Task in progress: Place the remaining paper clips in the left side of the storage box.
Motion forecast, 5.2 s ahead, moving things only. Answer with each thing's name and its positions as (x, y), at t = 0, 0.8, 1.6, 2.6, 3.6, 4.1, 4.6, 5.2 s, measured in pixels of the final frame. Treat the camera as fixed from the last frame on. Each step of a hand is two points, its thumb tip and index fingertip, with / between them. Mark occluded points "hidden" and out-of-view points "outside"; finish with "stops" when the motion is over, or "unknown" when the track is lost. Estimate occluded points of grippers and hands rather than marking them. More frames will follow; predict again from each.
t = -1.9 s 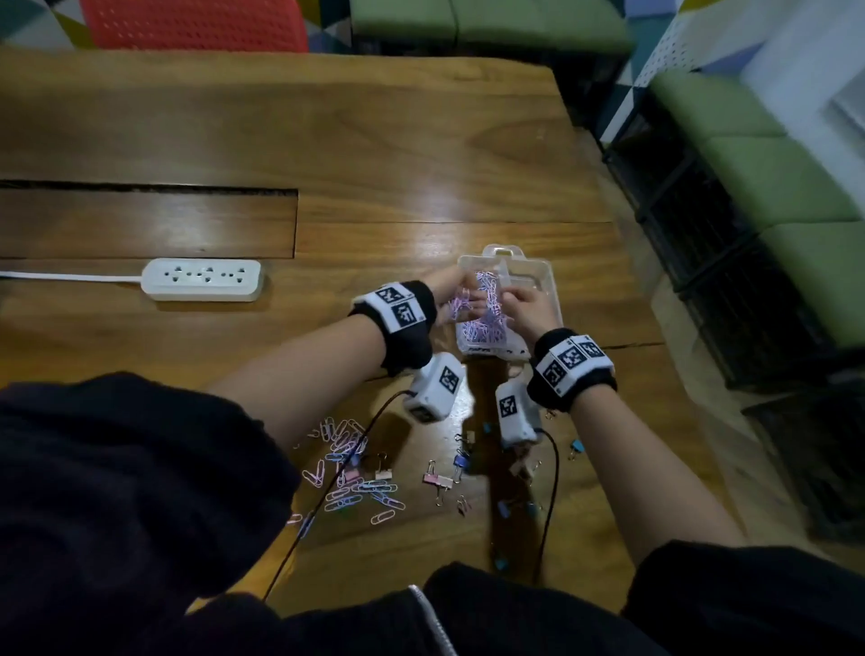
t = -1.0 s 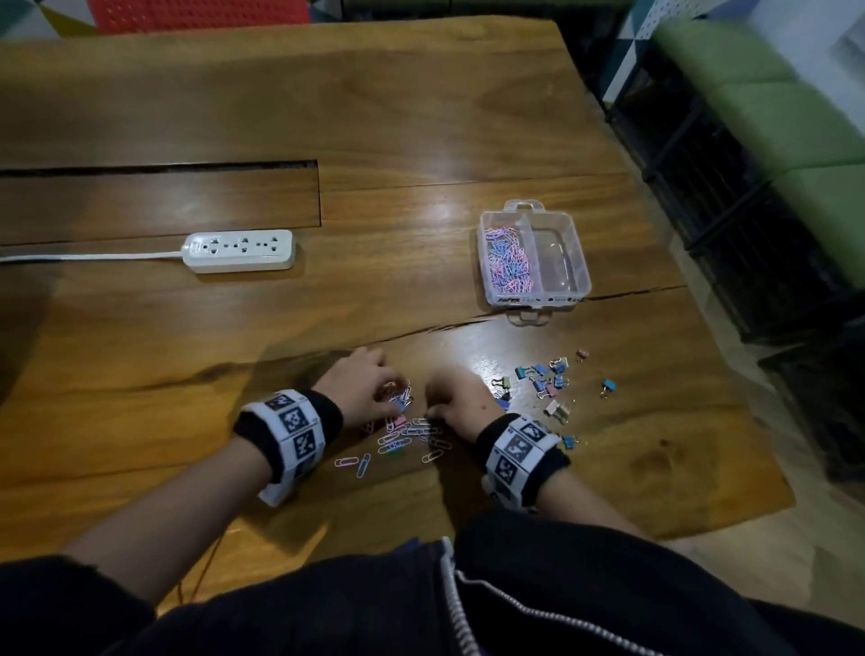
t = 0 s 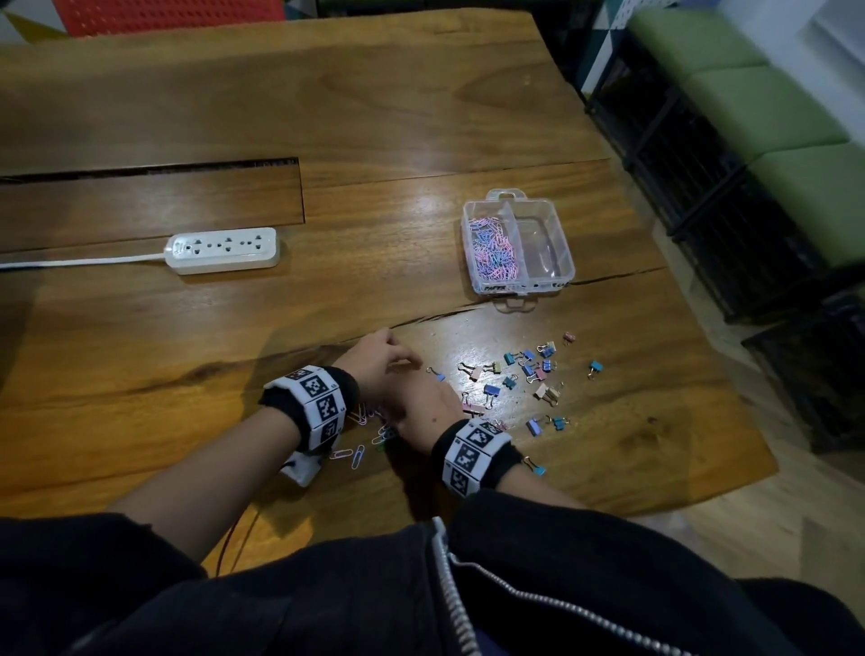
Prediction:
bunch of mostly pink paper clips: (370, 417) (388, 395) (377, 427) (376, 407) (403, 417) (378, 400) (369, 415) (361, 415)
bunch of blue and pink paper clips: (405, 424) (405, 424) (407, 413) (414, 409) (429, 427) (423, 424) (428, 420) (463, 405)
left hand: (402, 373)/(420, 361) (383, 398)/(400, 380) (372, 456)/(384, 399) (371, 388)/(388, 383) (407, 407)/(408, 393) (383, 390)/(401, 388) (378, 380)/(374, 402) (402, 414)/(393, 410)
right hand: (383, 406)/(391, 394) (425, 397)/(422, 396) (427, 411)/(428, 380) (417, 407)/(414, 405) (440, 421)/(437, 415) (406, 437)/(418, 403) (422, 410)/(417, 399) (457, 383)/(450, 390)

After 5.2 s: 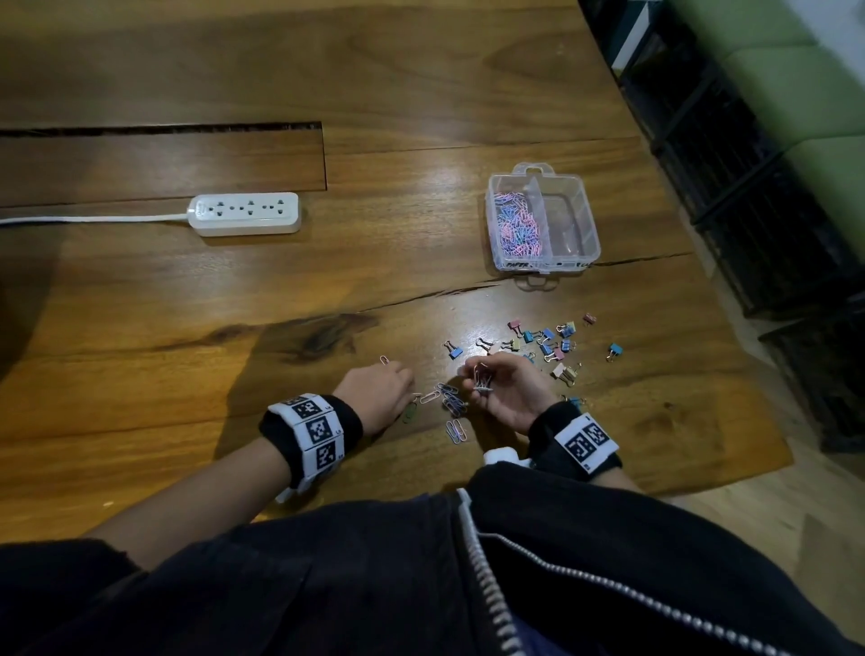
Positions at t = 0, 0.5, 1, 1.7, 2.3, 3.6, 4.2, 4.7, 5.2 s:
bunch of mostly pink paper clips: (381, 382) (375, 381) (375, 392) (411, 400) (412, 374) hidden (354, 354) (375, 392) (357, 382)
bunch of blue and pink paper clips: (481, 379) (469, 399) (454, 404) (446, 402) (491, 396) (495, 400) (478, 396) (465, 393) (441, 389)
left hand: (419, 385)/(410, 381) (390, 353)/(389, 366) (377, 410)/(363, 414) (424, 402)/(413, 388) (442, 384)/(437, 382) (454, 435)/(443, 432) (382, 355)/(367, 358) (379, 396)/(364, 397) (368, 393)/(357, 394)
right hand: (476, 357)/(469, 363) (468, 386)/(450, 374) (444, 380)/(458, 386) (444, 397)/(446, 390) (486, 371)/(476, 380) (487, 408)/(496, 404) (455, 428)/(474, 427) (439, 393)/(448, 403) (423, 346)/(425, 371)

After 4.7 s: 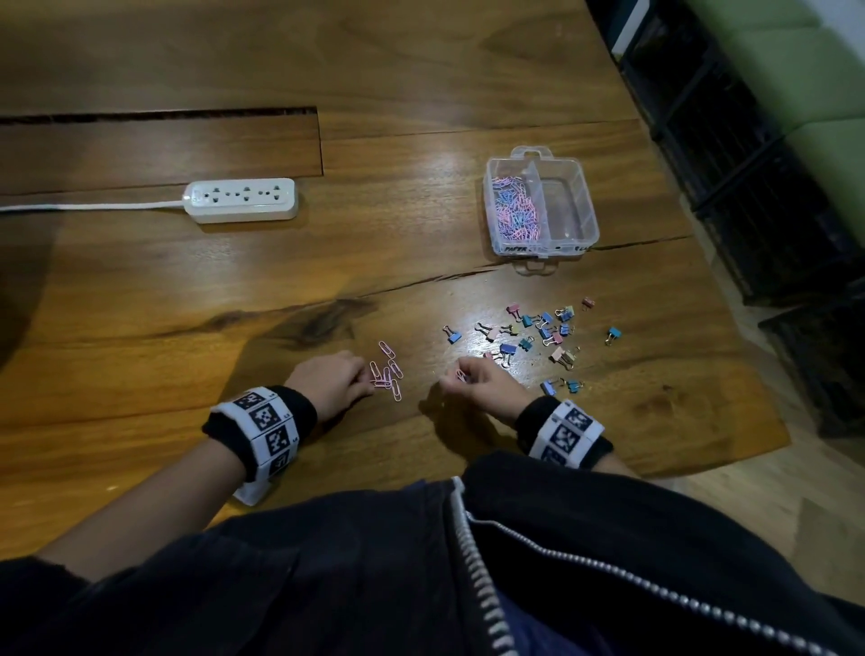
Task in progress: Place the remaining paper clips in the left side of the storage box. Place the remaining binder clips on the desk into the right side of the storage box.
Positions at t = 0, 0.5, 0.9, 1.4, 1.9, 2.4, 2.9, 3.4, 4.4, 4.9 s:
bunch of mostly pink paper clips: (374, 377) (357, 367) (342, 358) (348, 360) (354, 363) (345, 359) (343, 361) (341, 363) (525, 191) (523, 205)
bunch of blue and pink paper clips: (464, 376) (440, 372) (434, 370) (428, 367) (429, 362) (429, 357) (430, 351) (470, 297) (540, 201) (525, 216)
left hand: (378, 381)/(363, 382) (367, 378)/(356, 379) (361, 334)/(358, 341) (385, 386)/(371, 383) (380, 361)/(367, 355) (365, 366)/(355, 375) (399, 345)/(391, 338) (356, 344)/(357, 344) (532, 139)/(545, 167) (465, 333)/(470, 289)
right hand: (438, 376)/(447, 386) (421, 330)/(423, 355) (385, 386)/(396, 363) (408, 376)/(420, 378) (421, 346)/(430, 356) (404, 382)/(409, 382) (420, 354)/(404, 343) (385, 378)/(382, 366) (539, 200)/(541, 205) (587, 258)/(572, 245)

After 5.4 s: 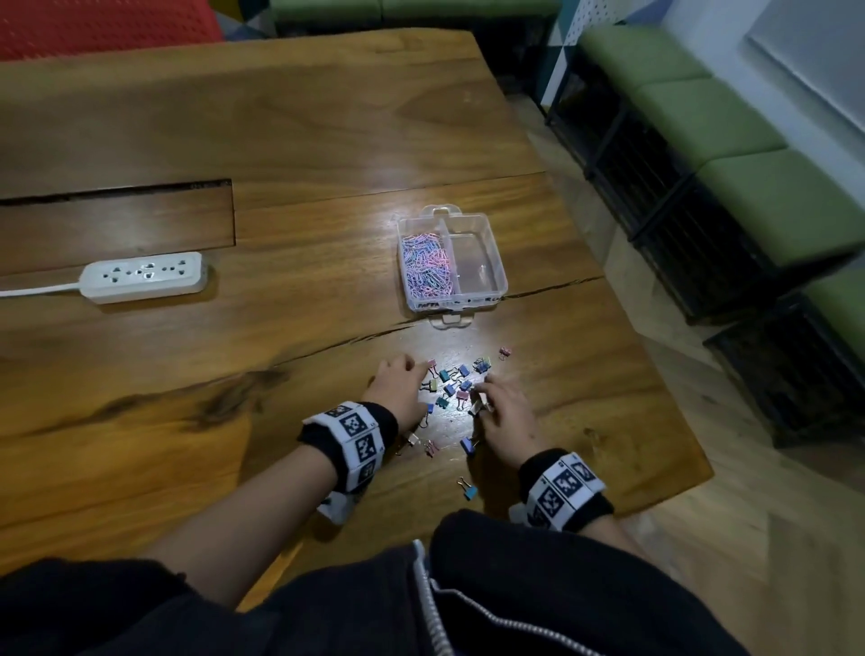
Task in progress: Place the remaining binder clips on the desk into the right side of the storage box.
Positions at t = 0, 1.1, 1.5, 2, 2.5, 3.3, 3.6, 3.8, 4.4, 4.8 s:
teal binder clip: hidden (494, 402) (503, 280) stops
blue binder clip: hidden (438, 423) (425, 394) (481, 252) (489, 261) stops
left hand: (425, 399)/(429, 355) (442, 421)/(449, 417) (432, 399)/(441, 395) (485, 261)/(490, 250) (456, 387)/(485, 369) (462, 347)/(472, 338) (500, 280)/(509, 262) (482, 318)/(494, 310) (450, 423)/(462, 411) (446, 410)/(454, 406)
right hand: (479, 407)/(472, 380) (493, 407)/(496, 402) (496, 284)/(498, 279) (486, 378)/(471, 350) (500, 380)/(497, 374) (495, 368)/(482, 338) (493, 398)/(478, 388) (506, 394)/(498, 391) (490, 264)/(488, 259) (484, 453)/(460, 398)

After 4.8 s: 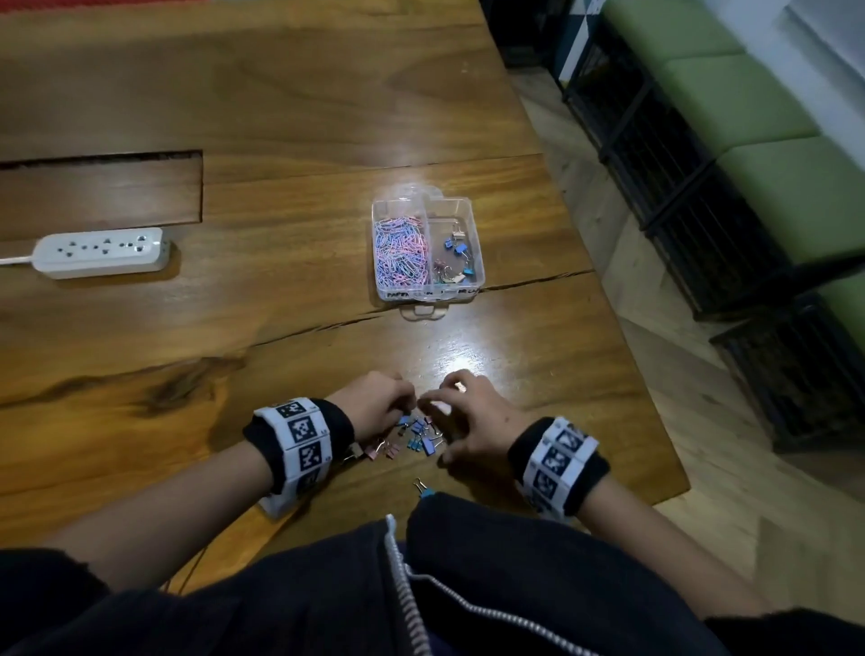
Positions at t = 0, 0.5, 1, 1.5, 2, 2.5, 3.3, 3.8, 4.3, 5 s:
lavender-blue binder clip: (428, 445) (428, 445) (428, 445) (428, 445) (436, 447) (440, 449) (452, 273) (454, 264) stops
turquoise binder clip: (426, 491) (426, 491) (426, 491) (426, 491) (426, 491) (426, 491) (426, 491) hidden hidden (463, 464)
small blue binder clip: (407, 422) (407, 422) (407, 422) (407, 422) (407, 422) (407, 422) (407, 422) (417, 445) (456, 462) hidden
small pink binder clip: (392, 450) (392, 450) (392, 450) (392, 450) (392, 450) (392, 450) (392, 450) (392, 450) (398, 477) (404, 473)
left hand: (406, 408)/(417, 403) (419, 442)/(435, 417) (402, 413)/(410, 416) (426, 316)/(426, 311) (438, 275)/(452, 266) (377, 473)/(401, 433) (351, 443)/(360, 440) (355, 442)/(357, 433) (388, 466)/(386, 471) (402, 461)/(403, 472)
right hand: (442, 455)/(423, 395) (452, 434)/(446, 419) (469, 313)/(475, 309) (455, 418)/(442, 378) (430, 459)/(410, 418) (440, 438)/(434, 427) (444, 283)/(443, 272) (411, 481)/(394, 456) (453, 436)/(444, 436) (451, 470)/(457, 454)

